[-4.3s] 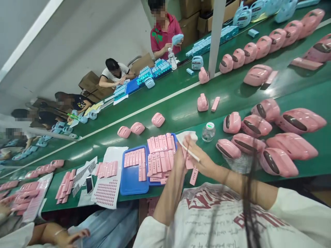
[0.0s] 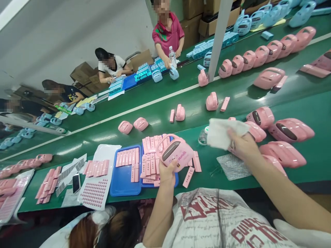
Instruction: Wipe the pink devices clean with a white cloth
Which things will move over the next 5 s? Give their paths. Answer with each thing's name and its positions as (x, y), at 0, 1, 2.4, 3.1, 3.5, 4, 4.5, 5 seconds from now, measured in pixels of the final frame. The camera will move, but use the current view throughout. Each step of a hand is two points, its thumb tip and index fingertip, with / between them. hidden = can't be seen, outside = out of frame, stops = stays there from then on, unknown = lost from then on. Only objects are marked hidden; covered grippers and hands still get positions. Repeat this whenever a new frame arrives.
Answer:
white cloth: (223, 133) (244, 122) (184, 161) (195, 157) (198, 147) (182, 156) (187, 146) (214, 142)
clear plastic bottle: (204, 136) (277, 111) (210, 129) stops
pink device with handle: (176, 152) (189, 161) (185, 153) (190, 155) (190, 155) (181, 143) (183, 155) (210, 162)
left hand: (177, 159)/(170, 151) (189, 187)/(170, 153) (195, 167)/(180, 151) (188, 166)/(184, 154) (191, 168)/(185, 153) (175, 149)/(184, 149) (177, 149)/(187, 148) (210, 170)/(201, 153)
right hand: (220, 132)/(215, 129) (248, 110)/(249, 116) (190, 169)/(176, 158) (198, 163)/(194, 160) (196, 142)/(198, 149) (188, 173)/(176, 166) (190, 159)/(182, 148) (212, 140)/(210, 148)

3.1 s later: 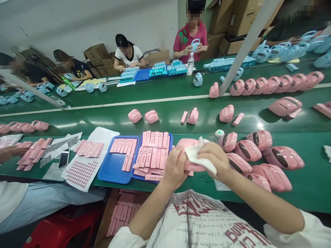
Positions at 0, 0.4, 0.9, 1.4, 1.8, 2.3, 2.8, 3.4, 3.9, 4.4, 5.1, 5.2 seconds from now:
white cloth: (200, 155) (203, 148) (185, 153) (192, 144) (215, 149) (218, 140) (221, 131) (254, 133) (245, 130) (237, 128) (201, 162) (198, 166)
clear plastic bottle: (218, 136) (218, 136) (218, 136) (218, 136) (218, 136) (218, 136) (218, 136) (232, 131) (223, 135) (215, 139) (230, 136) (230, 136)
pink device with handle: (190, 155) (190, 156) (185, 143) (183, 154) (207, 167) (213, 164) (219, 162) stops
pink device with handle: (152, 116) (152, 116) (152, 116) (152, 116) (152, 116) (160, 107) (161, 111) (177, 131) (185, 180) (199, 187) (204, 162) (200, 162)
left hand: (188, 164)/(189, 151) (189, 167)/(188, 151) (179, 145)/(187, 148) (180, 147)/(189, 147) (207, 173)/(200, 157) (168, 119)/(165, 113) (154, 114)/(154, 114) (168, 128)/(168, 127) (179, 149)/(178, 144) (181, 151)/(186, 147) (179, 141)/(182, 137) (179, 141)/(182, 137)
right hand: (203, 161)/(197, 158) (203, 142)/(201, 150) (188, 169)/(177, 160) (192, 158)/(187, 145) (215, 146)/(210, 153) unknown

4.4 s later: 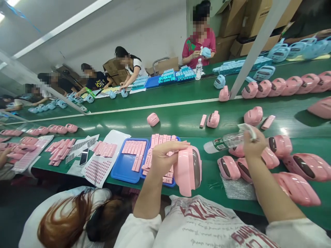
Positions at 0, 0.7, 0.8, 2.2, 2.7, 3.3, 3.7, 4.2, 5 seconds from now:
white cloth: (247, 131) (203, 161) (201, 165) hidden (209, 151) (197, 146) (204, 139) (186, 154) (208, 146)
clear plastic bottle: (223, 143) (215, 140) stops
pink device with handle: (188, 169) (192, 158) (189, 158) (197, 155) (196, 155) (196, 161) (196, 156) (191, 140) (192, 146)
left hand: (184, 151)/(188, 146) (184, 142)/(186, 138) (184, 142)/(186, 139) (197, 164)/(189, 147) (198, 164)/(192, 145) (190, 165)/(197, 163) (194, 168)/(185, 153) (192, 151)/(192, 150) (189, 145)/(184, 139)
right hand: (242, 132)/(243, 127) (200, 174)/(191, 153) (199, 180)/(191, 162) unknown

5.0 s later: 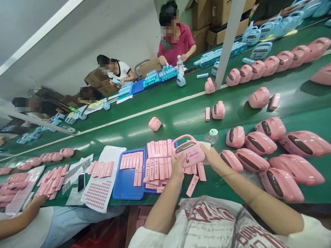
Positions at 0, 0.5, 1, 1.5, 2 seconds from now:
white cloth: (205, 147) (204, 174) (198, 163) (182, 145) (235, 129)
pink device with handle: (188, 152) (176, 119) (173, 117) stops
pink device with handle: (155, 124) (155, 124) (155, 124) (156, 123) (168, 150)
slim pink remote: (201, 172) (200, 167) (192, 145) (181, 118) (181, 118)
left hand: (185, 152)/(179, 145) (179, 126)/(171, 121) (168, 125)/(162, 122) (153, 124)/(152, 125) (163, 142)/(162, 141)
right hand: (199, 144)/(192, 148) (200, 176)/(196, 166) (191, 153)/(193, 145) (180, 140)/(179, 144) (234, 130)/(229, 130)

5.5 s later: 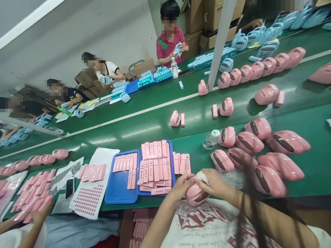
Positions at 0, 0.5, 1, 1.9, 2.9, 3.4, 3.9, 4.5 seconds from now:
white cloth: (202, 178) (208, 169) (204, 165) (198, 158) (210, 179) (203, 179) (216, 177) (180, 178)
pink device with handle: (197, 193) (205, 191) (204, 183) (185, 173) (201, 180) (201, 177) (201, 163) (191, 157)
left hand: (195, 179)/(196, 176) (206, 198)/(198, 174) (199, 187)/(191, 166) (177, 177)/(174, 166) (192, 207)/(178, 173) (195, 200)/(181, 170) (174, 170)/(185, 165) (182, 180)/(189, 178)
right hand: (195, 178)/(203, 185) (198, 166)/(209, 176) unknown

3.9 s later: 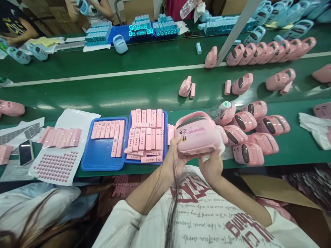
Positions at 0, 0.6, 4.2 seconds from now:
white cloth: (218, 147) (184, 145) (233, 138)
pink device with handle: (198, 135) (189, 128) (234, 72)
left hand: (182, 135)/(191, 132) (186, 147)/(191, 146) (170, 136)/(169, 131)
right hand: (213, 149)/(210, 135) (183, 165)/(173, 153) (241, 133)/(237, 134)

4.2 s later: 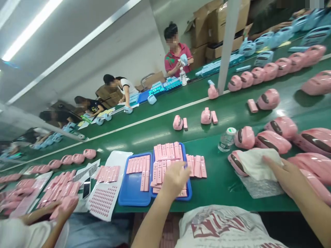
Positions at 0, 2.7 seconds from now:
white cloth: (256, 164) (219, 152)
left hand: (183, 165)/(183, 160) (186, 165)/(198, 168)
right hand: (261, 157)/(259, 159) (220, 150)/(216, 145)

